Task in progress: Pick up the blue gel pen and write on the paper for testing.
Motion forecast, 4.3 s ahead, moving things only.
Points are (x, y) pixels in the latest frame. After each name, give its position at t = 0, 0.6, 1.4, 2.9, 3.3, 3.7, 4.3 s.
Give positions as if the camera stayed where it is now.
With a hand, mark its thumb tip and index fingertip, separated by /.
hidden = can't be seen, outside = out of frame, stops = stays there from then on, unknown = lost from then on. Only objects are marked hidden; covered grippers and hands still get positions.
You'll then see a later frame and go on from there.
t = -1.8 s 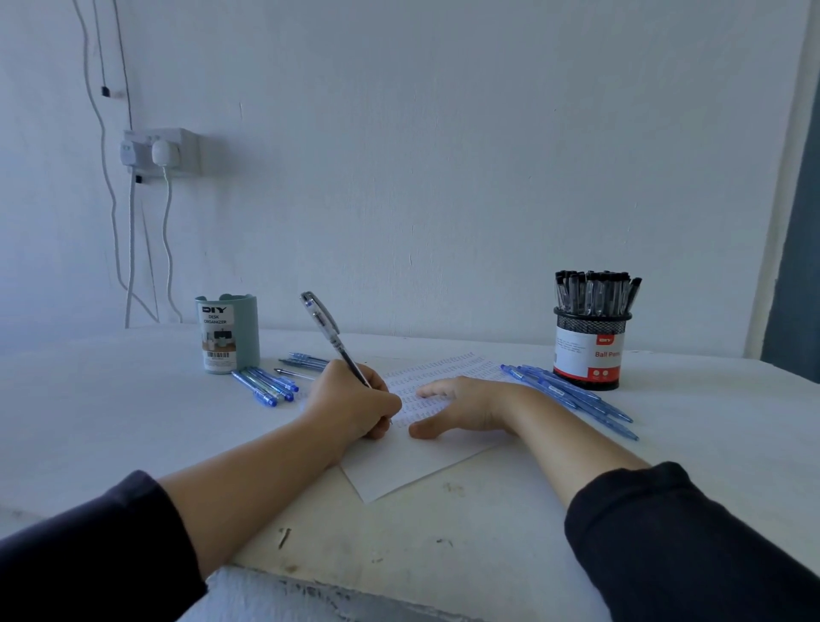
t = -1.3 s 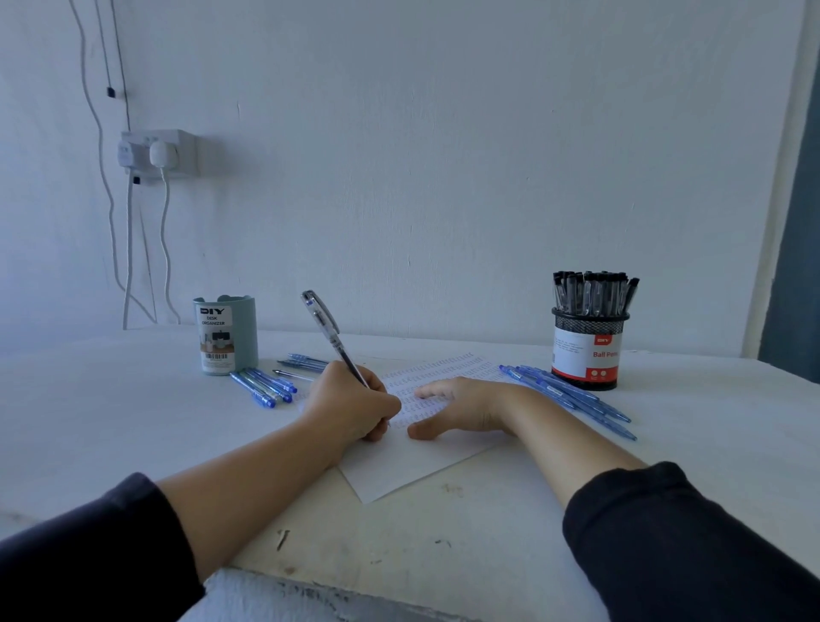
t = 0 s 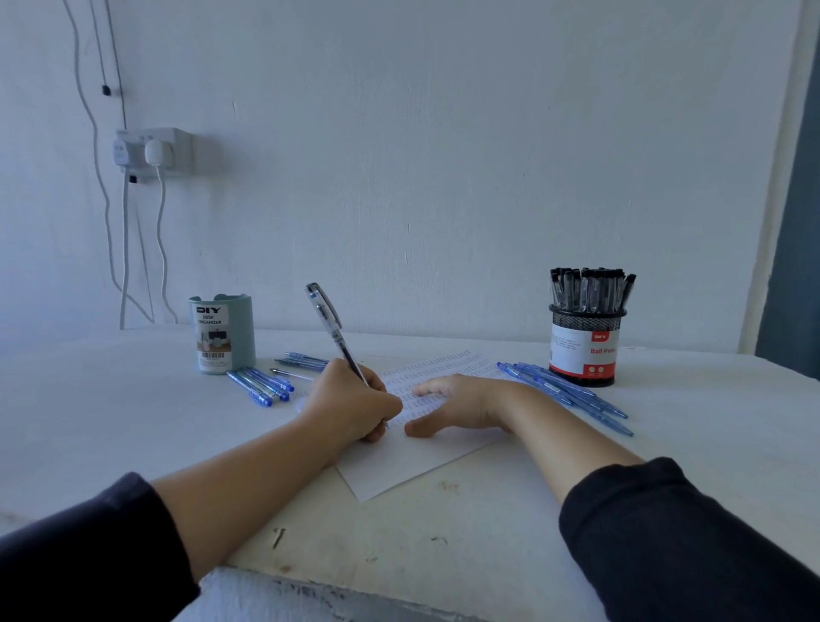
clear gel pen with dark ink: (340, 337) (316, 344) (372, 359) (353, 300) (354, 323) (358, 327) (380, 342)
clear pen cap: (322, 303) (272, 308) (419, 363) (452, 339) (438, 342) (438, 344) (428, 347)
left hand: (384, 411)/(386, 408) (377, 380)/(378, 382) (382, 355)/(371, 361) (359, 299)/(357, 290) (339, 318)/(304, 301) (343, 314)/(311, 299) (369, 332)/(340, 320)
right hand: (400, 427)/(408, 386) (401, 428)/(408, 387) (425, 357)/(422, 371) (452, 345)/(452, 339) (438, 352)/(442, 346) (436, 354)/(441, 346) (427, 352)/(426, 353)

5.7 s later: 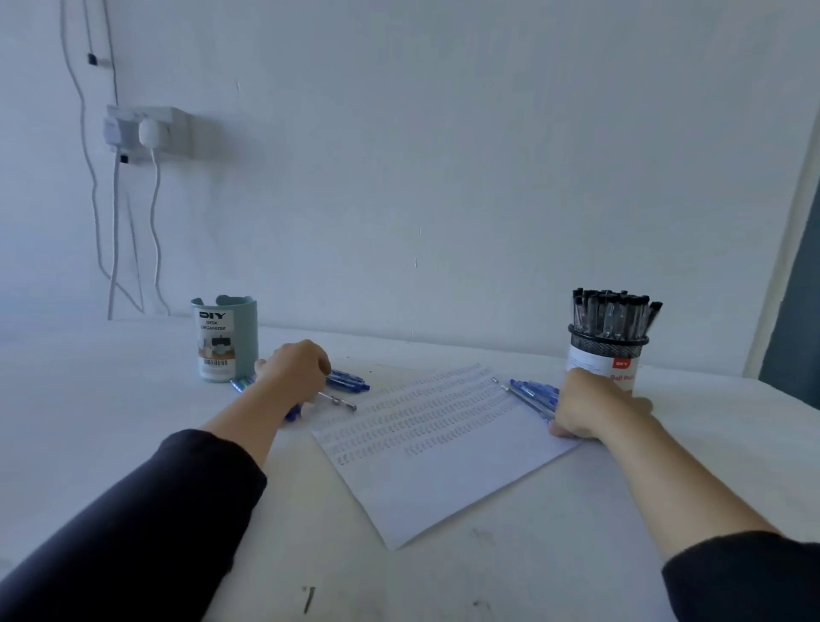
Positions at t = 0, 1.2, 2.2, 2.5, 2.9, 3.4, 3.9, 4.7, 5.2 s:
blue retractable gel pen: (341, 382) (364, 347) (351, 371) (354, 383) (360, 386) stops
left hand: (305, 370)/(332, 373) (412, 363)/(360, 354) (396, 368)/(400, 392) (400, 427)/(398, 420) (397, 425)/(400, 420) (395, 428)/(395, 424) (397, 429)/(396, 424) stops
right hand: (563, 420)/(572, 404) (447, 419)/(455, 402) (421, 469)/(423, 405) (421, 472)/(421, 407) (427, 474)/(420, 408) (428, 473)/(420, 408) (425, 473)/(421, 408) (422, 466)/(421, 406) (423, 467)/(421, 405)

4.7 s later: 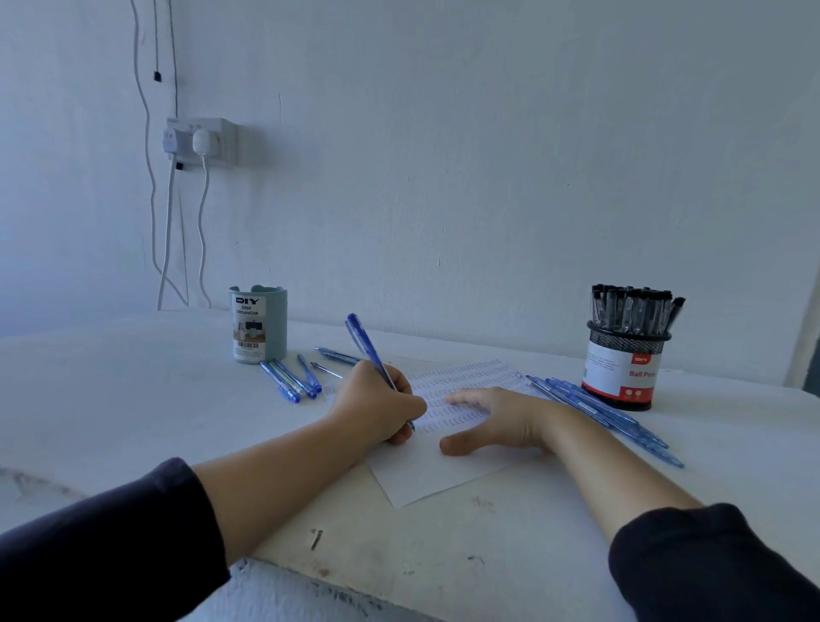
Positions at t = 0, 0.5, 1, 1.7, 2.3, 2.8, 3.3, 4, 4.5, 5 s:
blue retractable gel pen: (381, 368) (382, 368) (384, 367) (347, 293) (395, 318) (416, 329) (488, 340) (548, 404) (539, 400) hidden
white pen with gray tip: (329, 371) (329, 371) (329, 371) (329, 371) (329, 371) (329, 371) (329, 371) (329, 371) (358, 379) (331, 289)
left hand: (414, 409)/(412, 404) (412, 411)/(410, 408) (414, 413)/(412, 409) (361, 309)/(381, 307) (395, 308)/(403, 330) (414, 310)/(400, 351) (451, 338)/(453, 324) (337, 351)/(357, 344) (333, 365)/(350, 365) (356, 286)/(358, 304)
right hand: (433, 445)/(437, 393) (434, 445)/(436, 392) (434, 444)/(437, 391) (468, 346)/(458, 376) (512, 330)/(503, 357) (522, 331)/(509, 351) (488, 320)/(476, 339) (542, 396)/(570, 384) (481, 402)/(493, 384) (441, 442)/(449, 397)

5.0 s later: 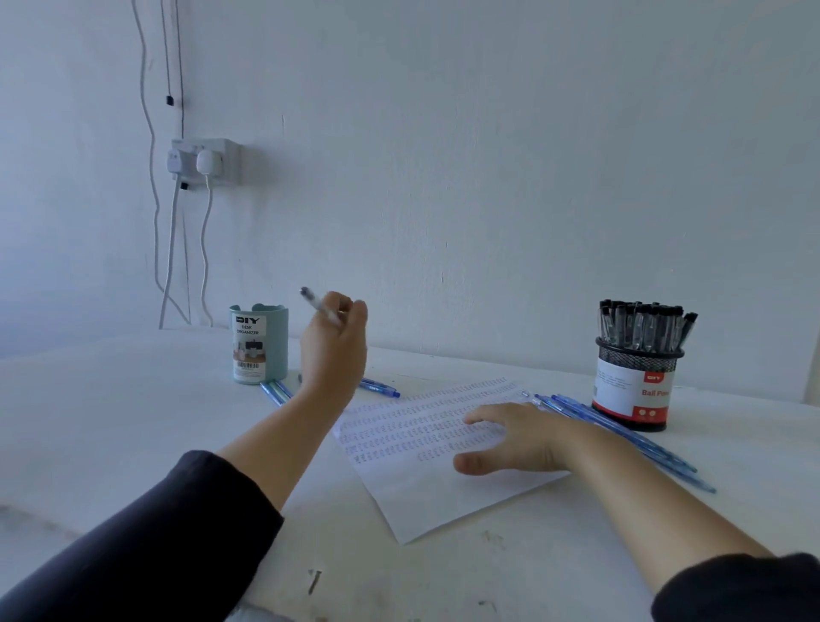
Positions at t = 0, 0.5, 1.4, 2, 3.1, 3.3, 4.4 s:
white pen with gray tip: (329, 313) (373, 395) (379, 401) (382, 403) (390, 404) (389, 405) hidden
left hand: (358, 304)/(360, 323) (407, 426)/(411, 418) (410, 439)/(410, 437) (410, 439)/(411, 439) (416, 442)/(416, 444) (415, 439)/(416, 441) outside
right hand: (447, 469)/(454, 418) (447, 470)/(452, 416) (449, 468)/(452, 415) (447, 470)/(451, 415) (446, 469)/(452, 414) (447, 467)/(452, 414) outside

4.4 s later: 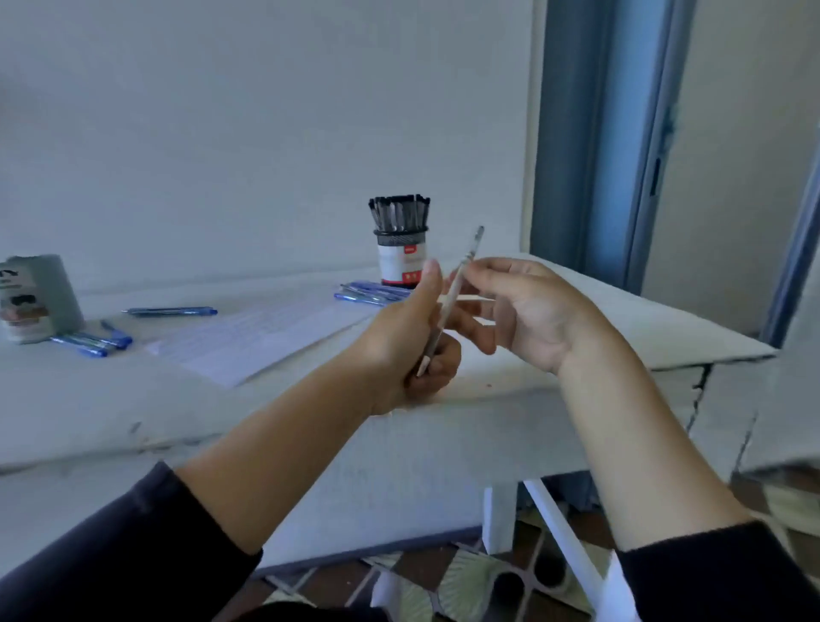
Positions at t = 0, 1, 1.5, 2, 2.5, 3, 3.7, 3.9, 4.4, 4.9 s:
white pen with gray tip: (450, 301) outside hidden hidden hidden hidden hidden hidden hidden hidden
blue retractable gel pen: (170, 312) (170, 312) (170, 312) (170, 312) (170, 312) (170, 312) (166, 316) (145, 319) (133, 254) (133, 268)
left hand: (440, 254)/(485, 350) outside outside (718, 505)/(746, 550) (480, 228)/(498, 259) (173, 222)/(187, 229) (155, 313)/(184, 316) (134, 316)/(167, 314) (166, 257)/(177, 252) (195, 272)/(171, 288)
right hand: (456, 265)/(449, 281) outside outside (804, 617)/(796, 606) (548, 241)/(534, 245) (268, 274)/(261, 275) (283, 322)/(273, 316) (283, 320)/(272, 316) (282, 319)/(273, 315) (273, 326)/(272, 316)

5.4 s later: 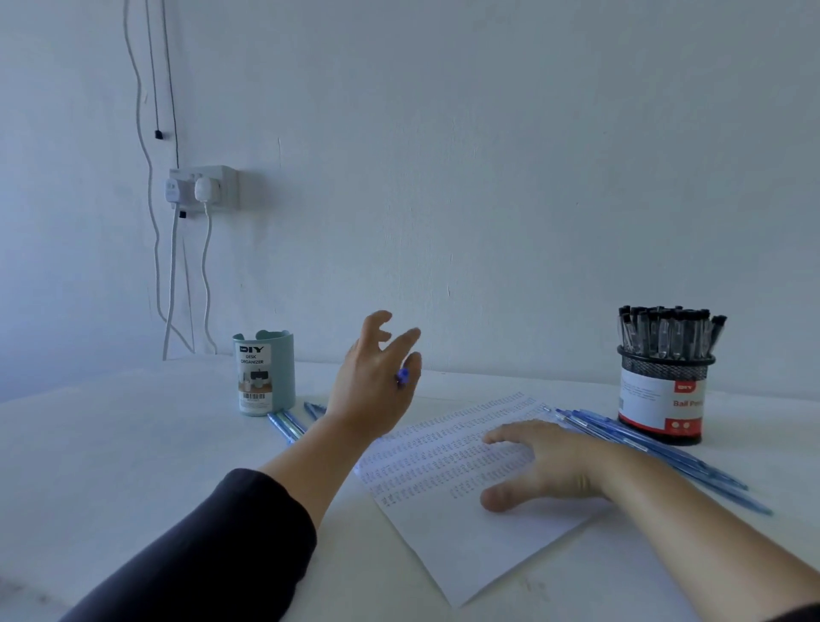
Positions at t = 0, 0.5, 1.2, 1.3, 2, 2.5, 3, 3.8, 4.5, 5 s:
blue retractable gel pen: (398, 376) (363, 361) (399, 417) (400, 418) (408, 421) (409, 422) (410, 421) (412, 421) (415, 421) (381, 382)
left hand: (414, 358)/(416, 341) (411, 371)/(407, 370) (441, 461)/(440, 454) (441, 465)/(441, 460) (445, 469)/(446, 466) (445, 470)/(446, 467) (447, 470)/(447, 468) (447, 474)/(448, 472) (451, 473)/(451, 475) (409, 379)/(427, 402)

